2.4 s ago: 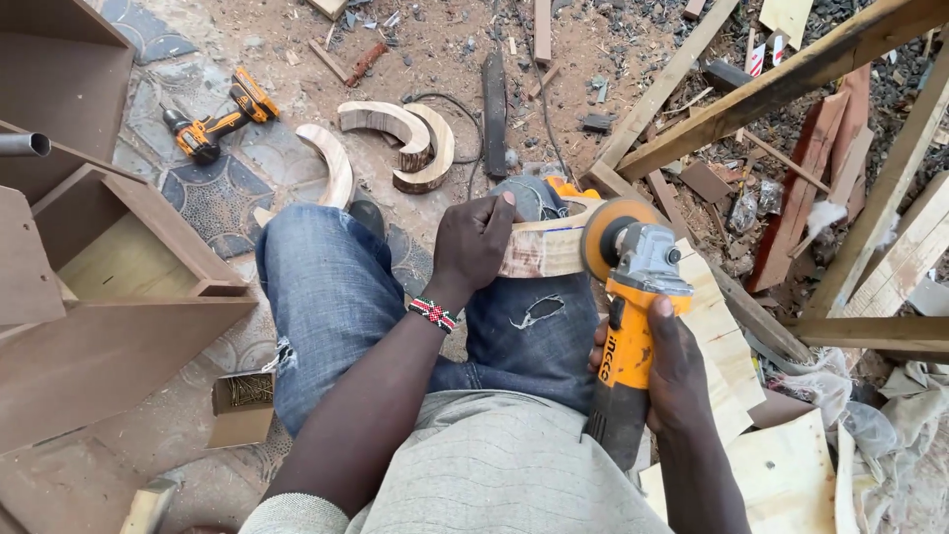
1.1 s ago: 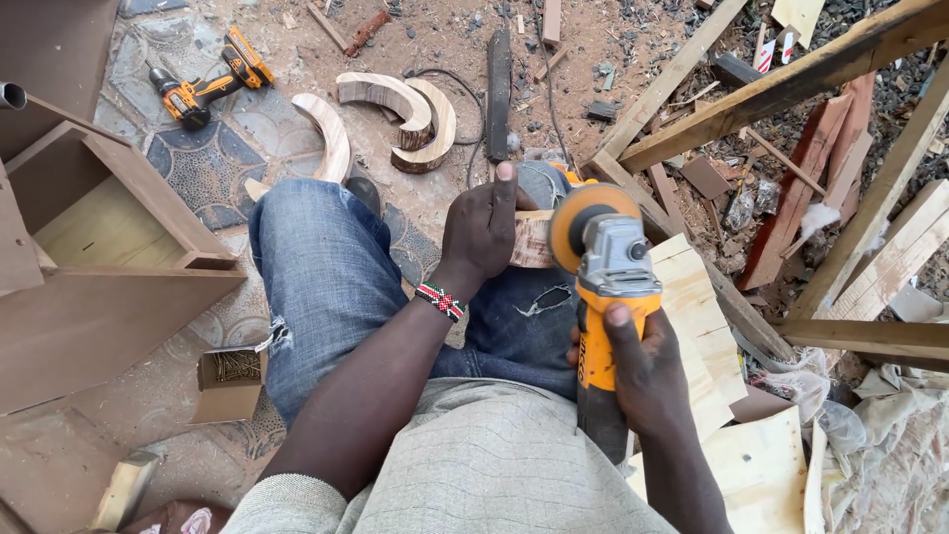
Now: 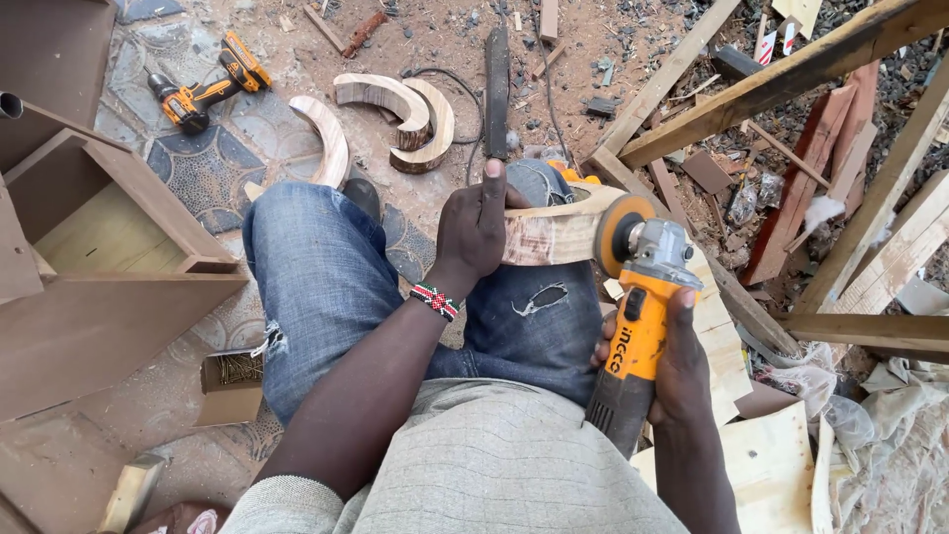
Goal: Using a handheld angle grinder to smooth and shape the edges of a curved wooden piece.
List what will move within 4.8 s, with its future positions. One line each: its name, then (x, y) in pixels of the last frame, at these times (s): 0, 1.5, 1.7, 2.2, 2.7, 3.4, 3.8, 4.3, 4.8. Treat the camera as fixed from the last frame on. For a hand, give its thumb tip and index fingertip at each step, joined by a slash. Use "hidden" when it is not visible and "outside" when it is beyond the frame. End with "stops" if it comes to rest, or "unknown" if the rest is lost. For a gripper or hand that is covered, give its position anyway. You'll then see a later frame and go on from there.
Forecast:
orange angle grinder: (641, 314) (620, 313) (625, 313) (633, 315) (618, 309) (605, 300) (641, 300) (618, 300) (639, 295)
curved wooden piece: (558, 236) (545, 233) (548, 234) (554, 233) (543, 232) (530, 234) (554, 234) (535, 234) (551, 233)
right hand: (697, 292)/(626, 304) (650, 303)/(607, 308) (658, 301)/(610, 305) (683, 299)/(621, 309) (631, 304)/(603, 308) (596, 305)/(591, 303) (683, 282)/(634, 292) (616, 297)/(598, 294) (683, 275)/(627, 289)

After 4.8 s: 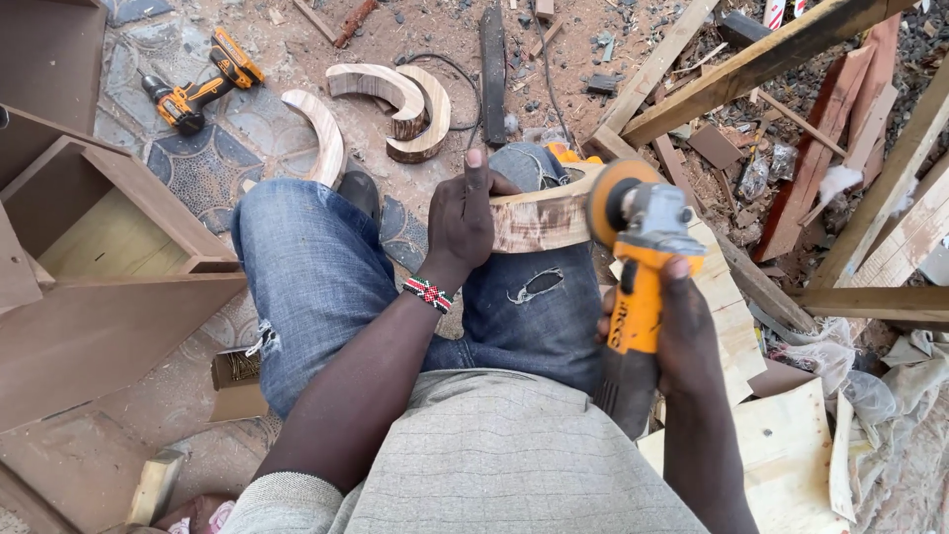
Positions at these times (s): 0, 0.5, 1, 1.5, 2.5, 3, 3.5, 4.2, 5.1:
orange angle grinder: (642, 279) (612, 296) (642, 307) (621, 304) (642, 300) (638, 299) (620, 288) (642, 285) (663, 287)
curved wooden piece: (549, 220) (530, 216) (550, 216) (542, 216) (547, 215) (550, 217) (537, 216) (546, 215) (547, 215)
right hand: (686, 256)/(629, 273) (610, 295)/(595, 299) (696, 284)/(627, 299) (634, 301)/(609, 303) (699, 275)/(626, 293) (667, 280)/(624, 288) (617, 283)/(607, 287) (683, 255)/(627, 270) (722, 238)/(644, 268)

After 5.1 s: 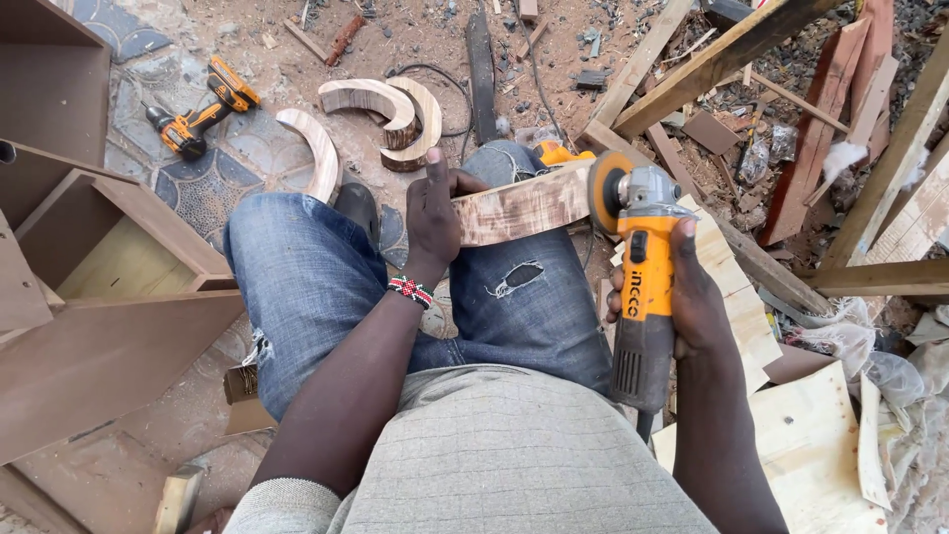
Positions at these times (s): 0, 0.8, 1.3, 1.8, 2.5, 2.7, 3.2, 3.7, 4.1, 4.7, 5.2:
orange angle grinder: (647, 268) (602, 278) (622, 267) (653, 261) (594, 292) (576, 312) (582, 305) (632, 291) (602, 298) (622, 301) (624, 301)
curved wooden piece: (528, 206) (503, 213) (519, 211) (525, 206) (507, 207) (525, 194) (517, 195) (524, 209) (511, 209) (524, 211) (526, 211)
right hand: (699, 215)/(628, 252) (602, 259)/(582, 264) (656, 233)/(604, 259) (709, 210)/(631, 250) (599, 284)/(582, 291) (559, 314)/(567, 300) (580, 308)/(569, 308) (695, 252)/(619, 285) (603, 284)/(587, 301) (665, 265)/(604, 292) (666, 269)/(611, 292)

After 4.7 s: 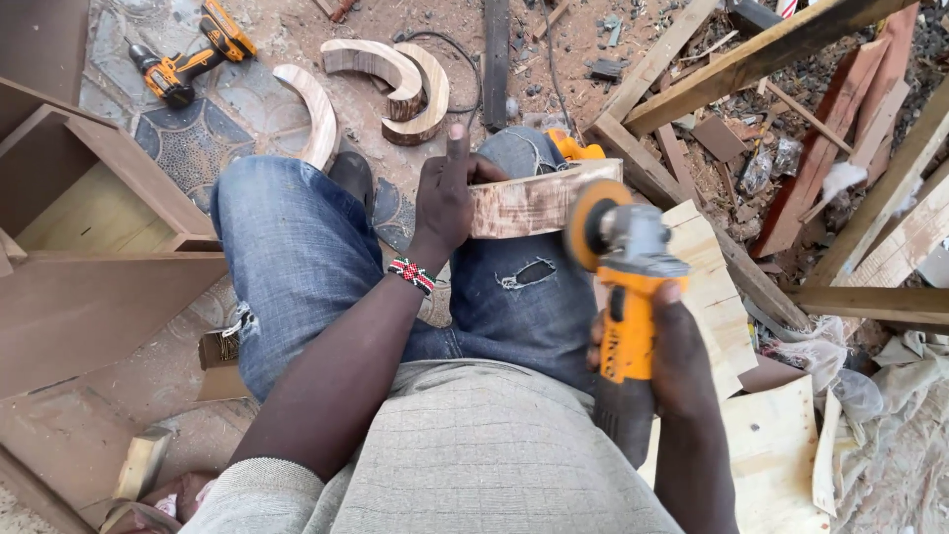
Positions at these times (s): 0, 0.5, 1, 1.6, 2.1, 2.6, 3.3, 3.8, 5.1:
orange angle grinder: (630, 307) (632, 307) (611, 304) (612, 295) (608, 293) (622, 284) (605, 287) (639, 283) (604, 314)
curved wooden piece: (540, 203) (542, 204) (531, 203) (525, 209) (523, 212) (534, 213) (516, 211) (535, 208) (538, 196)
right hand: (681, 276)/(611, 295) (681, 280)/(618, 296) (615, 298)/(591, 306) (628, 280)/(595, 291) (609, 283)/(596, 287) (646, 272)/(611, 282) (615, 277)/(592, 282) (704, 245)/(622, 265) (605, 314)/(592, 307)

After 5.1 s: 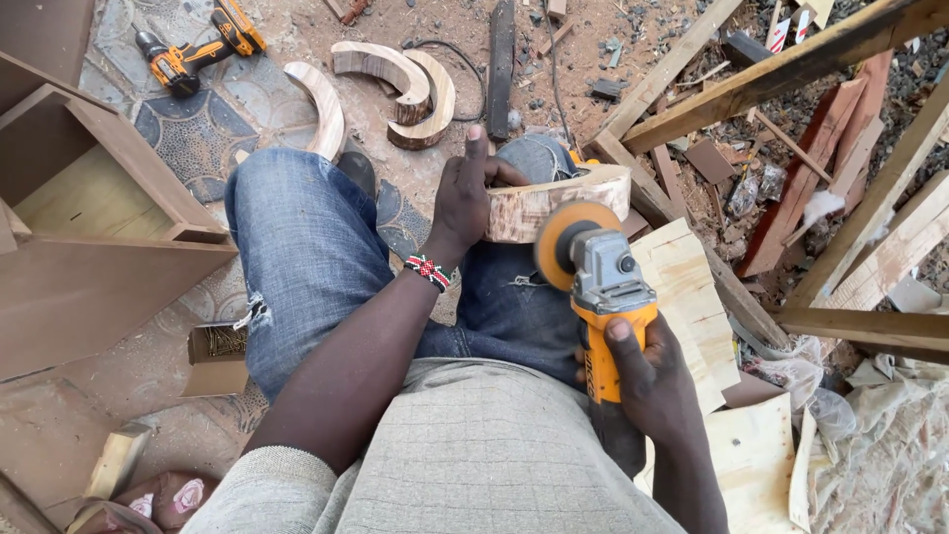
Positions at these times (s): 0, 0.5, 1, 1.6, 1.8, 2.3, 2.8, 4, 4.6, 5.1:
orange angle grinder: (611, 317) (611, 303) (606, 323) (636, 303) (659, 307) (629, 306) (702, 318) (682, 274) (683, 267) (687, 259)
curved wooden piece: (552, 200) (534, 203) (554, 201) (549, 211) (555, 210) (545, 206) (535, 196) stops
left hand: (473, 133)/(529, 189) (477, 130)/(529, 186) (475, 130)/(529, 178) (476, 129)/(528, 175) (472, 130)/(525, 176) (468, 126)/(518, 175) (449, 121)/(482, 167) (481, 162)/(499, 156) (484, 168)/(496, 149) (487, 169)/(500, 154)
right hand: (614, 317)/(598, 311) (618, 301)/(596, 294) (611, 322)/(597, 326) (670, 281)/(618, 298) (724, 276)/(641, 298) (652, 289)/(615, 292) (779, 288)/(683, 295) (728, 222)/(665, 242) (724, 206)/(657, 228) (724, 196)/(664, 220)

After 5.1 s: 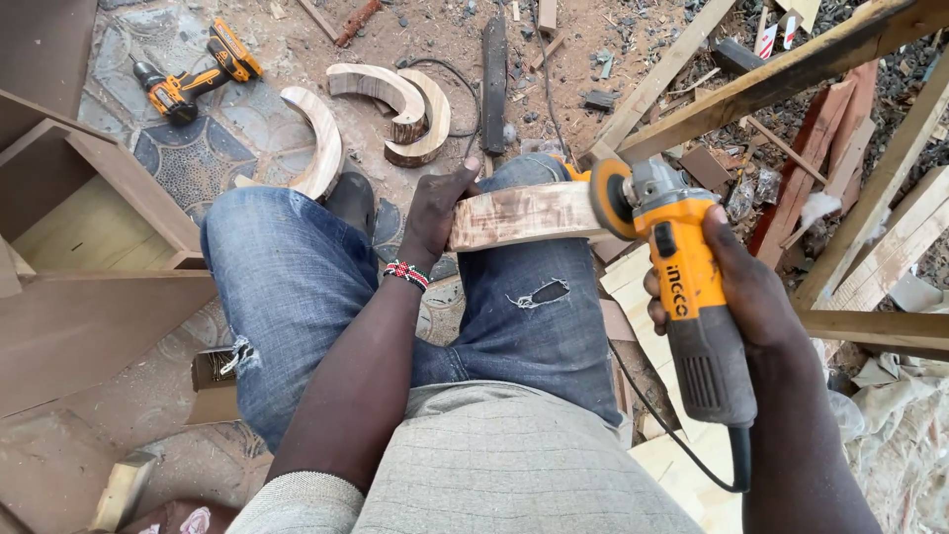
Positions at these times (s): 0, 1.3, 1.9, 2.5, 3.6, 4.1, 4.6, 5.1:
orange angle grinder: (685, 273) (672, 315) (652, 317) (650, 308) (686, 348) (722, 357) (687, 344) (620, 341)
curved wooden piece: (528, 214) (528, 215) (525, 215) (518, 218) (542, 210) (554, 240) (529, 250) (532, 244)
left hand: (481, 185)/(494, 170) (467, 167)/(476, 207) (465, 164)/(475, 206) (461, 169)/(475, 209) (462, 188)/(485, 216) (445, 134)/(467, 156) (381, 110)/(418, 140) (394, 127)/(444, 158)
right hand: (720, 209)/(660, 233) (708, 269)/(659, 286) (682, 276)/(635, 292) (677, 280)/(643, 300) (728, 319)/(677, 302) (747, 345)/(706, 314) (709, 316)/(666, 311) (629, 329)/(611, 334)

